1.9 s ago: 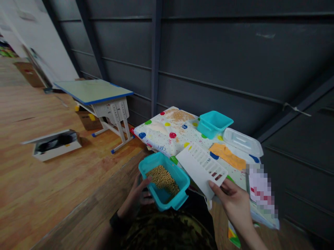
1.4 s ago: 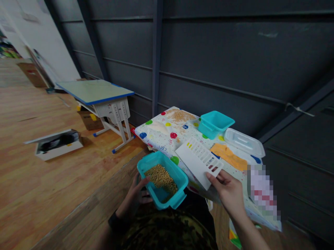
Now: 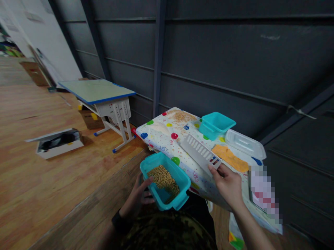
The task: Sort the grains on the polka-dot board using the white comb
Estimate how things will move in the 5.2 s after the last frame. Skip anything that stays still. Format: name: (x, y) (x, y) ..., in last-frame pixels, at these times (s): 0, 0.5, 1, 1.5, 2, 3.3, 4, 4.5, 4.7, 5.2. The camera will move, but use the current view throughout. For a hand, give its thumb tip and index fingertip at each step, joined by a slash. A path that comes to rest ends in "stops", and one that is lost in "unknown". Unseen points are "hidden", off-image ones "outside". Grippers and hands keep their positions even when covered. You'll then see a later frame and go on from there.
white slotted plastic comb: (200, 153) (196, 171) (200, 159) (196, 156) (197, 142) (195, 155) (201, 170) (200, 166) (199, 165) (200, 162)
right hand: (208, 164)/(209, 172) (207, 185)/(206, 189) (209, 171)/(206, 170) (204, 167)/(203, 170) (206, 152)/(203, 152) (203, 165)/(203, 170) (208, 180)/(208, 179) (208, 176)/(206, 171) (206, 176)/(204, 171) (206, 171)/(205, 167)

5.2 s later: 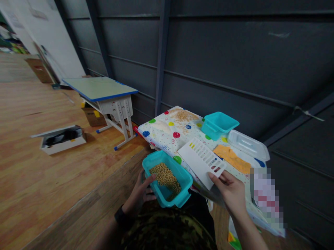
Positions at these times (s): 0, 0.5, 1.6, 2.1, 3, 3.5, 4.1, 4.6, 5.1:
white slotted plastic comb: (202, 162) (202, 159) (209, 142) (200, 139) (188, 134) (191, 133) (192, 134) (190, 139) (192, 138)
right hand: (207, 171)/(207, 167) (210, 169)/(209, 164) (213, 152)/(213, 148) unknown

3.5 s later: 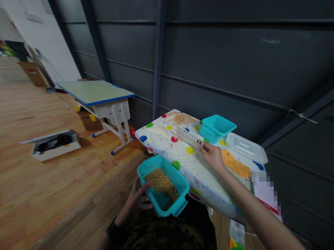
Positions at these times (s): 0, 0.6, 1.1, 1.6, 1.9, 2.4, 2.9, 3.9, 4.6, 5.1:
white slotted plastic comb: (189, 138) (191, 138) (189, 143) (191, 143) (191, 142) (190, 143) (189, 145) (196, 159) (205, 173) (199, 172)
right hand: (199, 146)/(199, 150) (200, 147)/(200, 152) (199, 149)/(201, 157) (202, 151)/(203, 158) (202, 150)/(201, 155) (200, 150)/(199, 153) (200, 150)/(199, 154) (208, 169)/(206, 172) (215, 186)/(214, 188) (210, 184)/(209, 190)

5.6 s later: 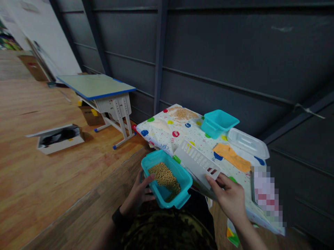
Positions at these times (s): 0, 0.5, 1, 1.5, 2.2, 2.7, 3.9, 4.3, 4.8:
white slotted plastic comb: (196, 162) (201, 163) (199, 167) (198, 160) (200, 158) (195, 156) (203, 161) (204, 161) (202, 153)
right hand: (208, 175)/(205, 176) (212, 175)/(210, 179) (211, 176)/(211, 182) (208, 171)/(207, 176) (210, 170)/(207, 171) (206, 168)/(203, 167) (213, 172)/(212, 176) (213, 172)/(212, 177) (211, 165)/(208, 164)

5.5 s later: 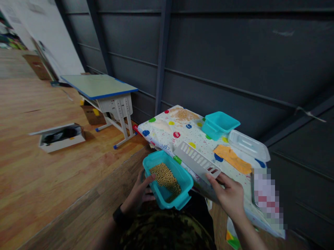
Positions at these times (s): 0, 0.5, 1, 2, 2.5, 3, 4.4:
white slotted plastic comb: (197, 162) (197, 140) (190, 133) (190, 159) (185, 126) (196, 124) (186, 117)
teal container with soybeans: (168, 179) (167, 181) (164, 177) (164, 177) (164, 178) (163, 179) (161, 182)
left hand: (156, 173)/(148, 166) (155, 173)/(149, 167) (152, 171)/(145, 166) (152, 171)/(146, 166) (153, 171)/(146, 167) (152, 173)/(145, 168) (149, 173)/(140, 169)
right hand: (208, 173)/(206, 177) (203, 147)/(203, 146) (198, 140)/(196, 142) (200, 169)/(199, 172) (189, 134)/(188, 130) (197, 129)/(197, 125) (195, 123)/(191, 122)

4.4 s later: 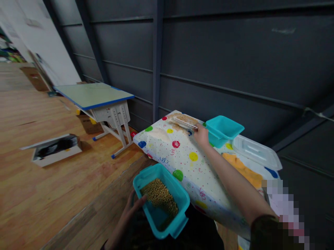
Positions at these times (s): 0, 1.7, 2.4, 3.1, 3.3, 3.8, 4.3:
white slotted plastic comb: (185, 124) (186, 138) (186, 141) (182, 143) (185, 141) stops
teal container with soybeans: (161, 200) (156, 200) (154, 192) (153, 192) (153, 191) (155, 192) (157, 192)
right hand: (195, 130)/(191, 128) (202, 146)/(194, 137) (200, 150)/(193, 141) (198, 153)/(190, 143) (200, 150)/(192, 140) (200, 151)/(193, 141) (200, 154)/(193, 143)

